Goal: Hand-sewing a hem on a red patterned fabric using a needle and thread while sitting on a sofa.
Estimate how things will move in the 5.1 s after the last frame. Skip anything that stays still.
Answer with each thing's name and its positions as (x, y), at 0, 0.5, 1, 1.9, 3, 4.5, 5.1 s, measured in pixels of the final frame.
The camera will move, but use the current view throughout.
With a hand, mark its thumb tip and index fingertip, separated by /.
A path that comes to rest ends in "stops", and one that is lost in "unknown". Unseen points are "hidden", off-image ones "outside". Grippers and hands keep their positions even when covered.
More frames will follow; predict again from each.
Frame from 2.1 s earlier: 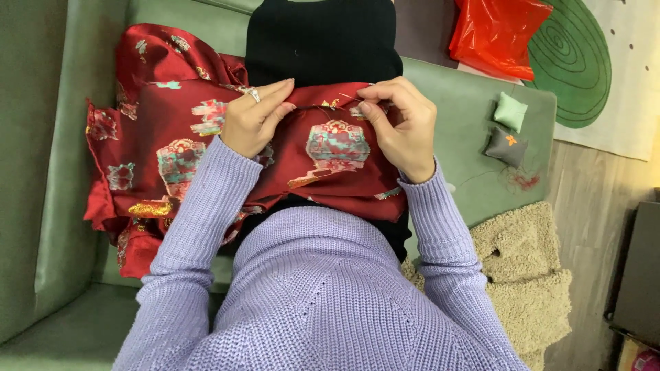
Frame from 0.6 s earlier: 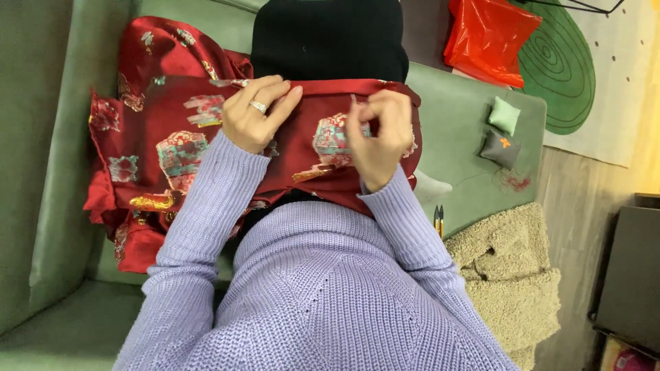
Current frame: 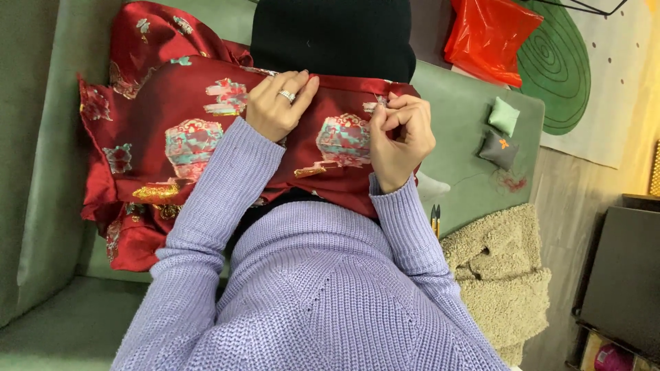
sewing needle with thread: (377, 101) (381, 113) (371, 101) (361, 110) (354, 92) (351, 107) (369, 118)
left hand: (310, 83)/(315, 82) (336, 82)/(328, 74) (308, 91)/(301, 100) (307, 82)/(296, 92) (304, 82)/(297, 89) (332, 125)/(332, 123) (330, 120)/(325, 119)
right hand: (384, 101)/(387, 129) (388, 111)/(401, 136) (379, 103)/(385, 124) (372, 102)/(379, 116) (367, 87)/(360, 92) (351, 107)/(384, 106) (369, 119)/(401, 140)

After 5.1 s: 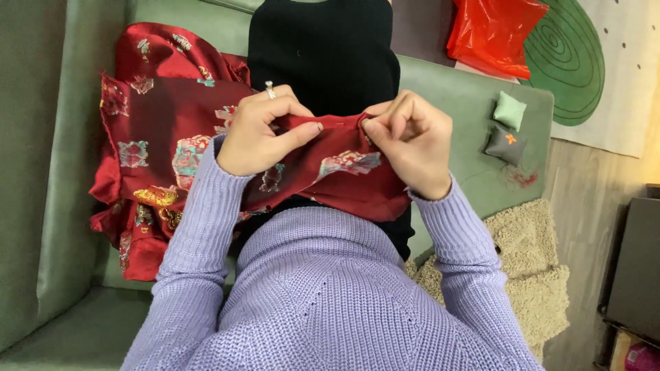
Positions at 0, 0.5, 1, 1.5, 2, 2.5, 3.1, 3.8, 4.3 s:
red patterned satin fabric: (206, 139) (217, 142) (227, 143) (235, 145) (216, 146) (219, 142) (211, 140) (235, 147) (219, 139)
sewing needle with thread: (361, 122) (361, 131) (356, 129) (343, 136) hidden hidden hidden (375, 102) (372, 98)
left hand: (322, 126)/(317, 125) (331, 137)/(333, 135) (345, 135)/(344, 134) (339, 139)/(334, 141) (287, 113)/(280, 122) (288, 104)/(284, 114) (329, 138)/(322, 146) (355, 103)/(341, 86) (288, 92)/(301, 77)
right hand: (361, 123)/(394, 142) (361, 134)/(398, 141) (364, 130)/(371, 123) (345, 143)/(342, 142) (620, 355)/(561, 339) outside/(651, 280) (400, 135)/(400, 135) (383, 99)/(383, 96) (381, 96)/(377, 92)

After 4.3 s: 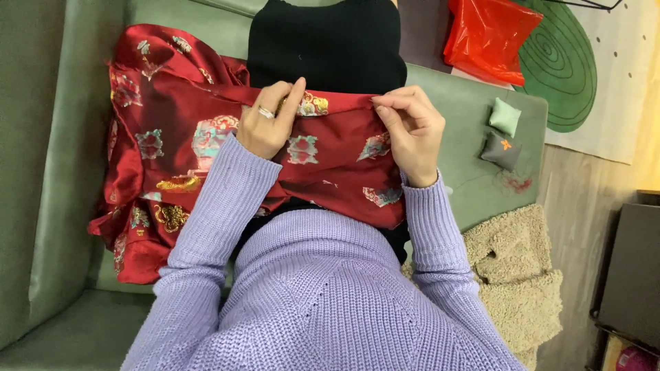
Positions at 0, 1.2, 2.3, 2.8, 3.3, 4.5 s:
red patterned satin fabric: (219, 142) (216, 143) (214, 136) (205, 132) (204, 136) (210, 148)
sewing needle with thread: (371, 104) (333, 118) (361, 115) (362, 110) (354, 108) (334, 120)
left hand: (287, 96)/(301, 82) (297, 95)/(306, 91) (324, 100)/(323, 97) (312, 98)/(303, 104) (309, 95)/(300, 102) (331, 128)/(326, 126)
right hand: (380, 102)/(376, 98) (341, 119)/(346, 124) (369, 121)/(378, 136) (369, 112)/(378, 130) (373, 104)/(365, 106) (337, 114)/(362, 111)

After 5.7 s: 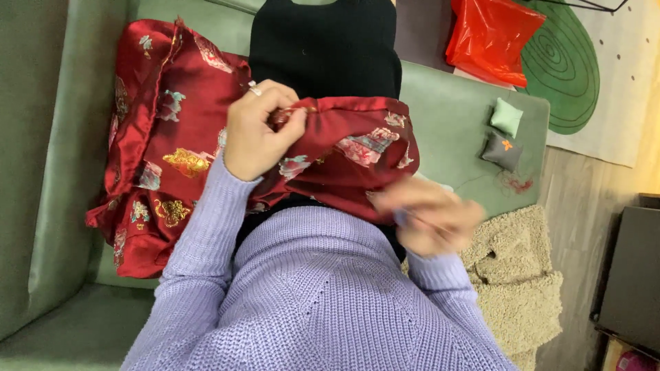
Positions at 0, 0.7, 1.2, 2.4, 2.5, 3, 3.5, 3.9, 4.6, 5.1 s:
red patterned satin fabric: (214, 142) (212, 144) (207, 139) (225, 135) (226, 136) (223, 135) (226, 135) (229, 131) (229, 131) (217, 130)
sewing needle with thread: hidden hidden hidden (385, 102) (383, 104) (355, 113) (364, 107) (373, 111) (396, 112) (369, 109)
left hand: (305, 108)/(295, 116) (279, 105)/(274, 118) (334, 154)/(324, 158) (309, 100)/(311, 77) (319, 109)/(314, 79) (318, 95)/(321, 82) (301, 81)/(314, 87) (305, 75)/(319, 81) (335, 88)/(322, 78) (314, 91)/(306, 101)
right hand: (405, 223)/(407, 220) (649, 283)/(650, 282) (417, 148)/(427, 156) (394, 101)/(391, 101) (392, 103)/(389, 101) (366, 117)/(380, 109) (372, 110)/(379, 126) (378, 114)/(382, 133) (404, 117)/(422, 128) (384, 108)/(383, 114)

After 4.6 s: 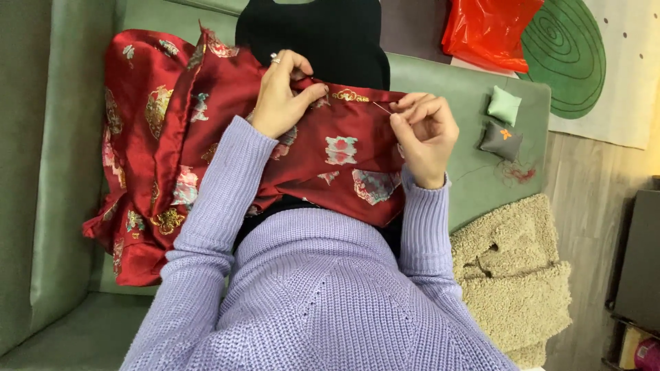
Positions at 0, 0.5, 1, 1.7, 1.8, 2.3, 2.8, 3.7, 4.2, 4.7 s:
red patterned satin fabric: (214, 136) (201, 136) (202, 136) (202, 136) (200, 139) (191, 143) (209, 145) (216, 153) (203, 149) (196, 149)
sewing needle with thread: (382, 108) (354, 107) (343, 96) (328, 95) (324, 98) (343, 115) (340, 123) (333, 127) (460, 272) (348, 167)
left hand: (321, 86)/(307, 76) (298, 91)/(292, 102) (301, 92)/(293, 103) (301, 84)/(297, 93) (302, 97)/(298, 101) (307, 115)/(307, 119) (326, 124)/(322, 123) (333, 124)/(329, 126) (283, 111)/(269, 123) (288, 111)/(280, 96)
right hand: (391, 112)/(409, 123) (369, 105)/(368, 111) (364, 93)/(351, 95) (337, 92)/(350, 98) (333, 95)/(350, 104) (343, 113)/(377, 99) (345, 119)/(372, 126) (337, 131)/(338, 124) (489, 282)/(477, 282) (361, 161)/(363, 160)

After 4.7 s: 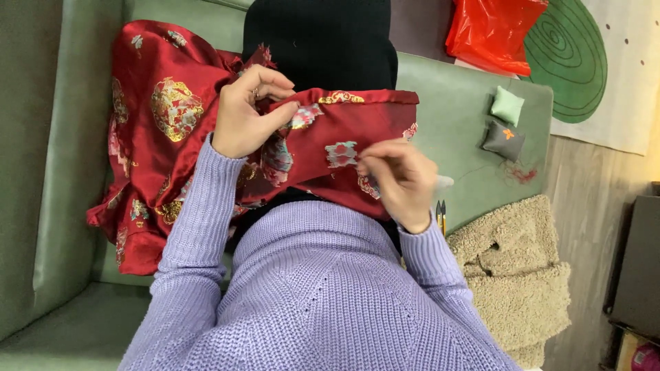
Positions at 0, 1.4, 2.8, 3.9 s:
red patterned satin fabric: (204, 139) (238, 144) (230, 148) (230, 148)
sewing needle with thread: (356, 159) (408, 106) (384, 157) (371, 118)
left hand: (297, 103)/(290, 88) (25, 88)/(17, 67) (380, 157)/(379, 162) (375, 105)/(376, 112)
right hand: (369, 153)/(371, 152) (402, 115)/(399, 115) (388, 144)/(395, 145) (378, 118)/(378, 123)

